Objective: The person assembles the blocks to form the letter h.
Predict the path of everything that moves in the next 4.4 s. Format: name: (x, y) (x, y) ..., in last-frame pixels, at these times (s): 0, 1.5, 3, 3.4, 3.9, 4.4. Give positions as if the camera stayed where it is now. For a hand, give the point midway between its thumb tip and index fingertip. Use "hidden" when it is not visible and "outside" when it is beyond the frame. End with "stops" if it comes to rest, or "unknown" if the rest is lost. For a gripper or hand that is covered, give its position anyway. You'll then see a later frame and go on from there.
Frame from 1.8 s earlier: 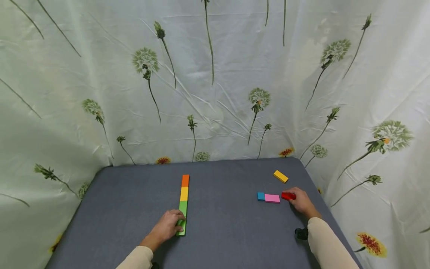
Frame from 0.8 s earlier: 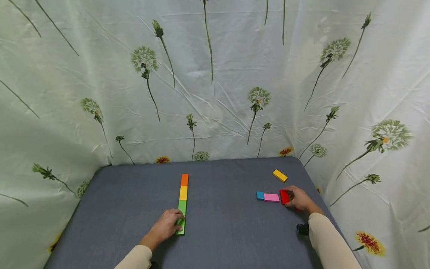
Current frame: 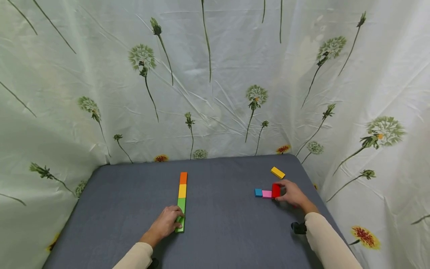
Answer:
red rectangular block: (276, 191) (229, 208) (216, 219) stops
right hand: (274, 193) (226, 211) (213, 222) (213, 222) (217, 216) (251, 193)

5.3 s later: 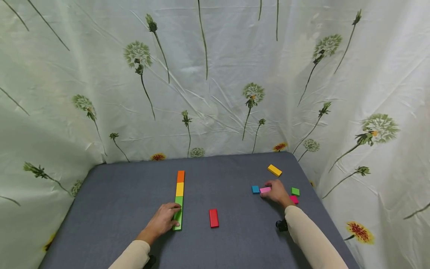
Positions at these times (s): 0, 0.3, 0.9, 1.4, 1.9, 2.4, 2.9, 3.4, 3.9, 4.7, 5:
light pink rectangular block: (266, 190) (268, 189) (268, 188) (263, 182) (247, 184) (234, 189) (221, 193) (212, 199) (212, 201) stops
right hand: (262, 192) (267, 191) (268, 192) (261, 185) (245, 186) (232, 191) (218, 194) (210, 200) (208, 203) (208, 205) (207, 208)

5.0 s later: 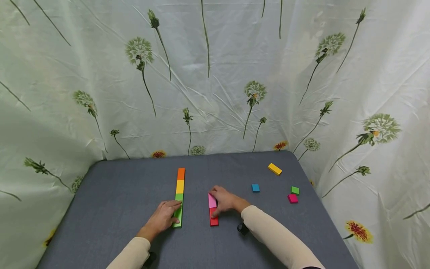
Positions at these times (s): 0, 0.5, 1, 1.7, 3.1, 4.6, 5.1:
yellow rectangular block: (275, 169) (275, 169) (275, 169) (275, 169) (273, 170) (245, 172) (228, 176)
right hand: (207, 206) (207, 209) (208, 207) (253, 177) (274, 172) (245, 173) (226, 178)

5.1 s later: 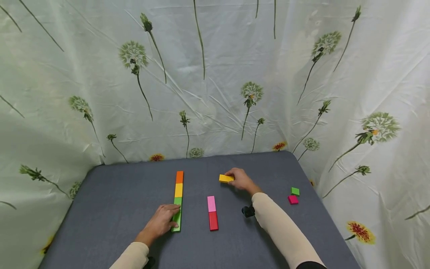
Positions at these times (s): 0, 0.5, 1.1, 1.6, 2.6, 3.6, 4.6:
yellow rectangular block: (226, 179) (212, 183) (201, 188) (192, 192) stops
right hand: (225, 181) (211, 185) (200, 190) (191, 193) (186, 195) (199, 187) (250, 189)

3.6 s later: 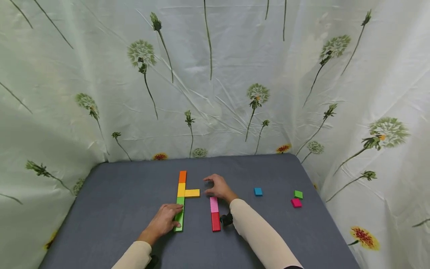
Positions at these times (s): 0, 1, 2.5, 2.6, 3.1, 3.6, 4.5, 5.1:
small blue block: (258, 191) (258, 191) (258, 192) (258, 192) (249, 191) (234, 189) (209, 191) (205, 193)
right hand: (202, 188) (253, 191) (258, 194) (258, 194) (248, 193) (232, 191) (207, 192) (203, 194)

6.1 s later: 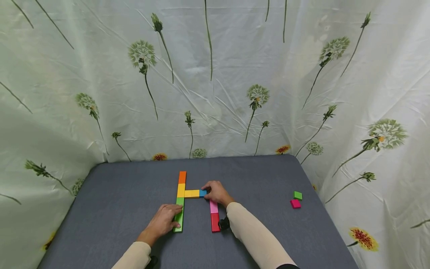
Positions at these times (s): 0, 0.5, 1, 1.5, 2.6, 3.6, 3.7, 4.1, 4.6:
small green block: (298, 195) (298, 195) (298, 195) (298, 194) (298, 195) (272, 187) (269, 186) (252, 185) (233, 186)
right hand: (200, 195) (214, 188) (266, 182) (296, 195) (298, 197) (271, 189) (267, 188) (250, 187) (230, 188)

